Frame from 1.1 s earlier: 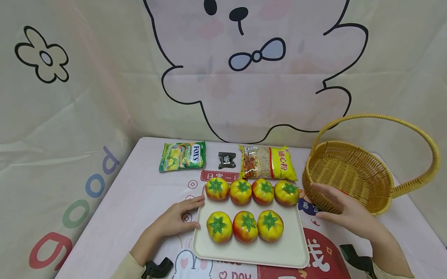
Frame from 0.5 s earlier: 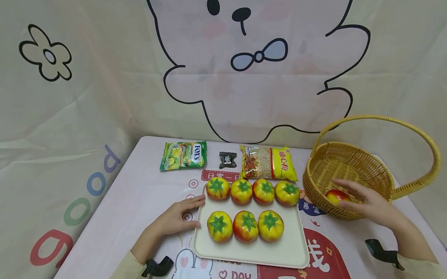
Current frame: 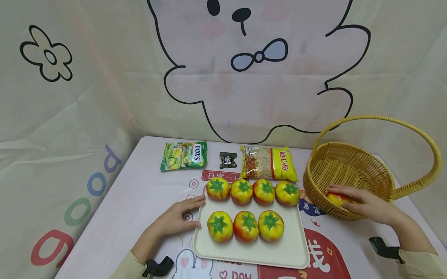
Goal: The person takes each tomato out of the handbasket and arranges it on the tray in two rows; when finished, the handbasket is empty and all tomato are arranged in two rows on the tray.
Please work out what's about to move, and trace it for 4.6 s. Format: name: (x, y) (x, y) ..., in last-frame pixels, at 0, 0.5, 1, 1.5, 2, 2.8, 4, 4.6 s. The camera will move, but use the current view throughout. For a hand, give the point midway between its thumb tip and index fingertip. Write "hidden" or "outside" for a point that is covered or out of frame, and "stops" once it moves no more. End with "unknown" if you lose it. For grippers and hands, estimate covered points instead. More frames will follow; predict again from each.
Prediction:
yellow-red tomato with green top: (338, 198) (340, 197) (340, 197) (339, 194) (342, 185) (332, 189) (298, 225) hidden
right hand: (339, 197) (343, 196) (342, 196) (340, 193) (345, 183) (337, 188) (304, 221) unknown

